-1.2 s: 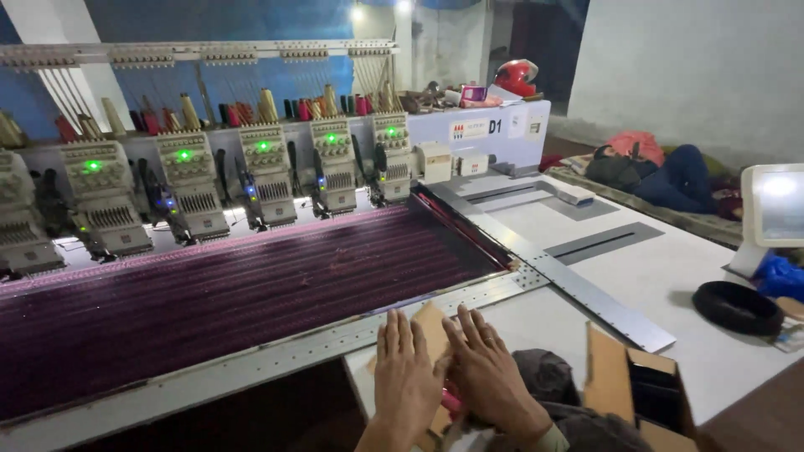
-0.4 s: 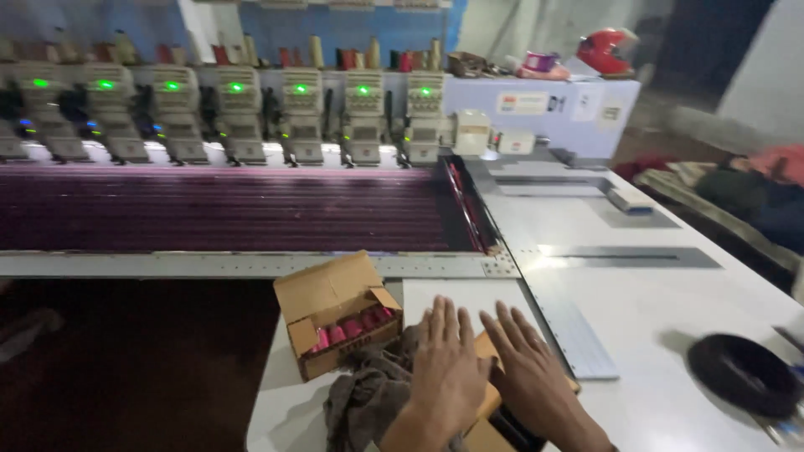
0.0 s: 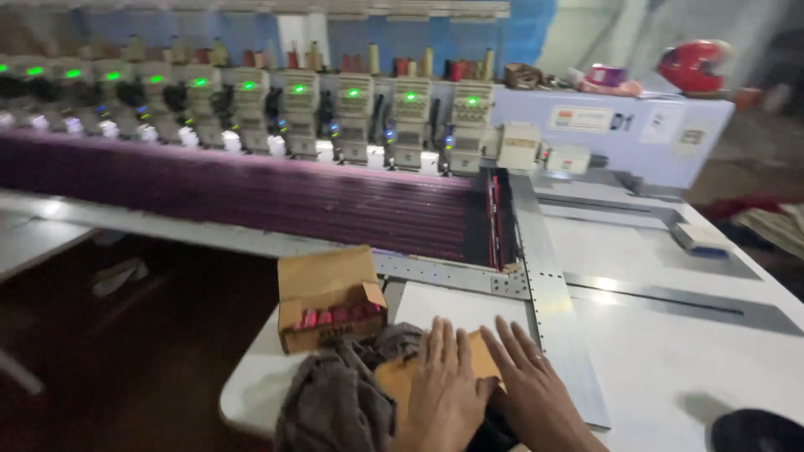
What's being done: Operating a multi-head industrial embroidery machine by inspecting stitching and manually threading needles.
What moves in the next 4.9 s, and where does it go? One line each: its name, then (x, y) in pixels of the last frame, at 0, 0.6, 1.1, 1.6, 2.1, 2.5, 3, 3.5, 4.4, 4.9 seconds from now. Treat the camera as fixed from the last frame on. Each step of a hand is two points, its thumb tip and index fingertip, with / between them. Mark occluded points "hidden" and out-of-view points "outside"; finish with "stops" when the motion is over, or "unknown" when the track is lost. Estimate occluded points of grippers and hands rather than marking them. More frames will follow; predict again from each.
left hand: (495, 375)/(460, 324) (662, 433)/(624, 382) outside outside outside outside outside outside outside outside
right hand: (487, 381)/(483, 327) (659, 442)/(643, 382) outside outside outside outside outside outside outside outside

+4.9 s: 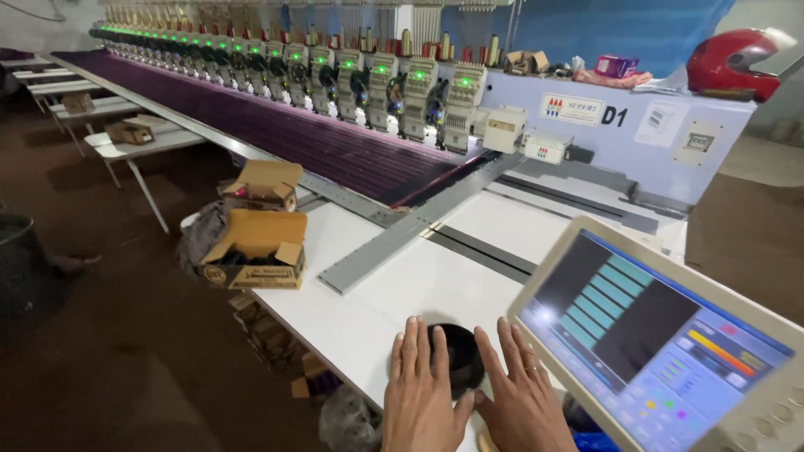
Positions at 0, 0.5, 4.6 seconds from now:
left hand: (480, 392)/(437, 328) (344, 324)/(304, 268) (275, 204)/(277, 205)
right hand: (477, 395)/(479, 331) (346, 327)/(349, 275) (288, 211)/(302, 200)

